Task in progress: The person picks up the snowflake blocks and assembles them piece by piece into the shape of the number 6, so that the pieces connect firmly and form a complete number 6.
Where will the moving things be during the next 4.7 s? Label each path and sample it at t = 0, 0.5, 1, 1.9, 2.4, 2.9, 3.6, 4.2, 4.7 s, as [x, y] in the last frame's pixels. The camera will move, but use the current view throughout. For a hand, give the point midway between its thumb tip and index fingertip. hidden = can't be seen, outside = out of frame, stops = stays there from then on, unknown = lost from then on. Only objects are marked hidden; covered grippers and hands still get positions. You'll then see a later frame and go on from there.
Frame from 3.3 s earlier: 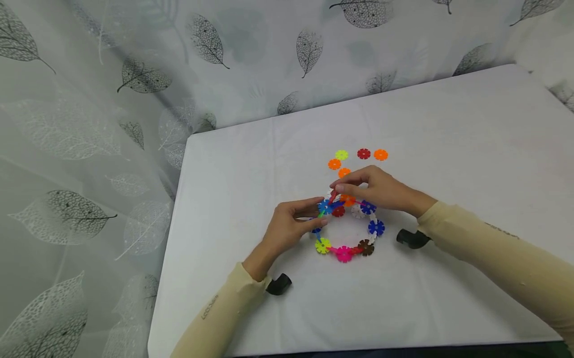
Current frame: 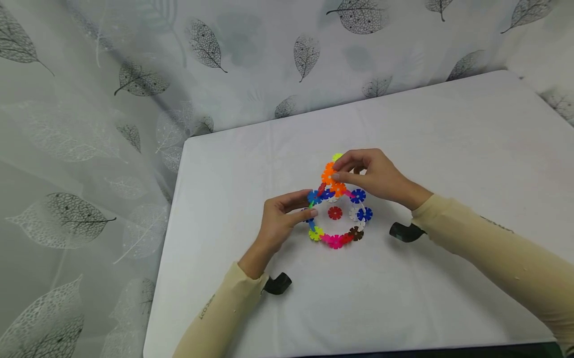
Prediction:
orange snowflake block: [328, 177] [328, 177] [328, 179] [324, 184] [315, 184] [314, 185] [314, 186] [318, 185] [319, 184]
orange snowflake block: [377, 158] [377, 158] [377, 158] [377, 158] [377, 158] [377, 158] [377, 158] [360, 164] [337, 166]
left hand: [317, 202] [320, 199] [321, 200] [324, 188] [314, 188] [314, 188] [314, 190] [317, 189] [318, 187]
right hand: [337, 175] [335, 175] [334, 178] [338, 166] [391, 117] [387, 137] [381, 158] [365, 161] [339, 163]

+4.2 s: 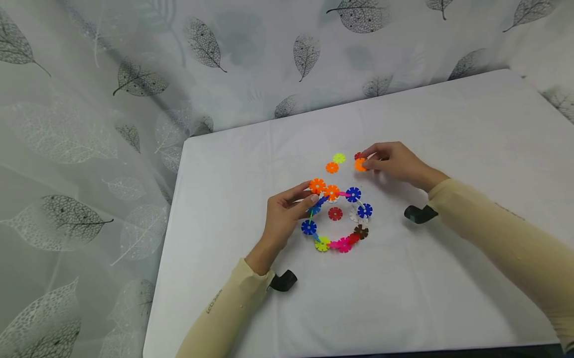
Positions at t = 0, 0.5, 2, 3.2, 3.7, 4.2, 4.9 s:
orange snowflake block: [361, 165] [337, 167] [326, 169] [327, 176] [327, 178] [320, 181] [314, 184]
right hand: [365, 162] [339, 164] [326, 172] [330, 176] [330, 178] [334, 157] [373, 126]

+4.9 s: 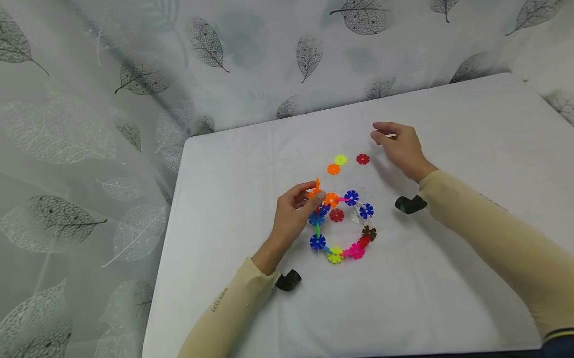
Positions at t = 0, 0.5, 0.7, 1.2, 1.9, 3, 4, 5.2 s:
red snowflake block: [362, 159] [361, 158] [362, 158] [355, 163] [328, 171] [320, 171] [321, 178] [309, 183]
right hand: [375, 128] [368, 154] [366, 158] [360, 161] [332, 166] [325, 169] [327, 177] [369, 118]

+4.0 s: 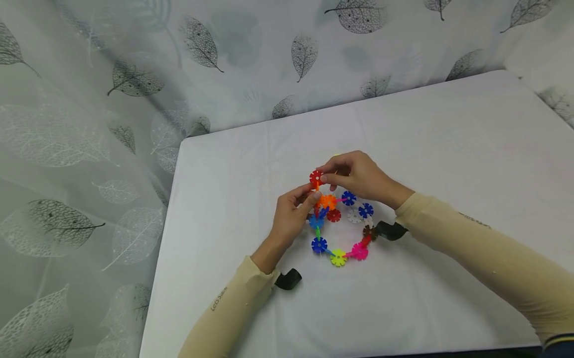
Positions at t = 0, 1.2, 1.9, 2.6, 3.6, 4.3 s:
multicolored snowflake block ring assembly: [341, 225] [340, 228] [331, 220] [328, 221] [332, 222] [332, 223]
orange snowflake block: [321, 201] [308, 204] [299, 197] [301, 196] stops
orange snowflake block: [317, 189] hidden [296, 187] [299, 185] stops
red snowflake block: [317, 178] [305, 184] [293, 176] [295, 173] [300, 173] [302, 173]
yellow snowflake block: [337, 159] [337, 159] [337, 159] [337, 160] [321, 162] [312, 162]
left hand: [322, 188] [311, 187] [301, 180] [303, 178] stops
right hand: [323, 177] [365, 117] [361, 136] [341, 160] [327, 160] [320, 160]

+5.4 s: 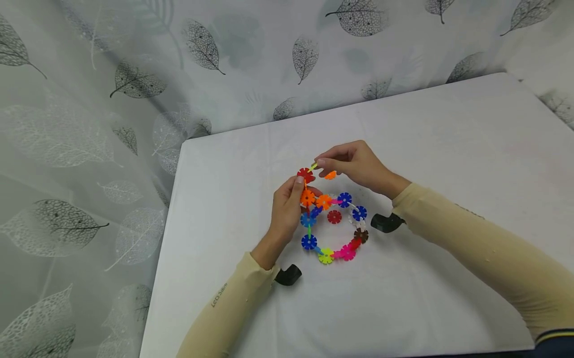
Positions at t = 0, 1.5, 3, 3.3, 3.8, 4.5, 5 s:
orange snowflake block: [306, 187] [299, 194] [297, 194] [297, 193] [300, 193] [301, 192] hidden
red snowflake block: [306, 176] [296, 181] [293, 181] [295, 180] [301, 181] stops
yellow snowflake block: [314, 166] [304, 172] [300, 172] [302, 171] [306, 171] stops
orange snowflake block: [330, 174] [330, 174] [329, 177] [323, 170] [321, 162] [316, 160] [315, 162]
right hand: [320, 162] [339, 129] [333, 174] [325, 168] [324, 158] stops

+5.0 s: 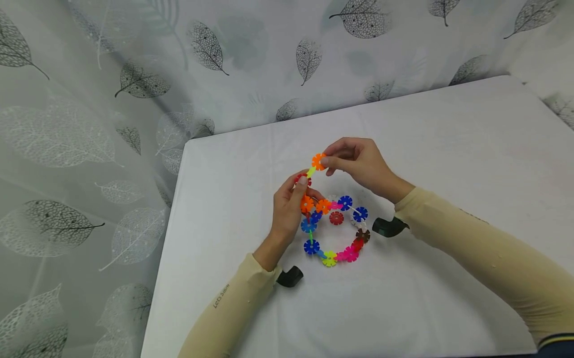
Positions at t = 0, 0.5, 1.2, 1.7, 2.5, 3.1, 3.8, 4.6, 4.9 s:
multicolored snowflake block ring assembly: [335, 228] [336, 229] [344, 234] stops
orange snowflake block: [307, 205] [308, 207] [314, 215] [313, 215] [315, 218] [312, 220] [311, 215] [312, 219] [312, 220]
red snowflake block: [304, 180] [304, 182] [302, 192] [303, 193] hidden hidden [302, 202] [305, 203] [306, 205]
yellow snowflake block: [311, 172] [311, 174] [315, 182] [317, 184] hidden hidden [306, 194] stops
orange snowflake block: [318, 162] [320, 164] [318, 174] [320, 176] [322, 180] [314, 182] [309, 186] stops
left hand: [310, 173] [311, 174] [320, 180] [323, 187] [325, 189] [319, 192] [316, 203] [318, 203] [319, 211]
right hand: [326, 158] [327, 163] [326, 172] [327, 174] [329, 179] [327, 165] [357, 154] [367, 158] [369, 158]

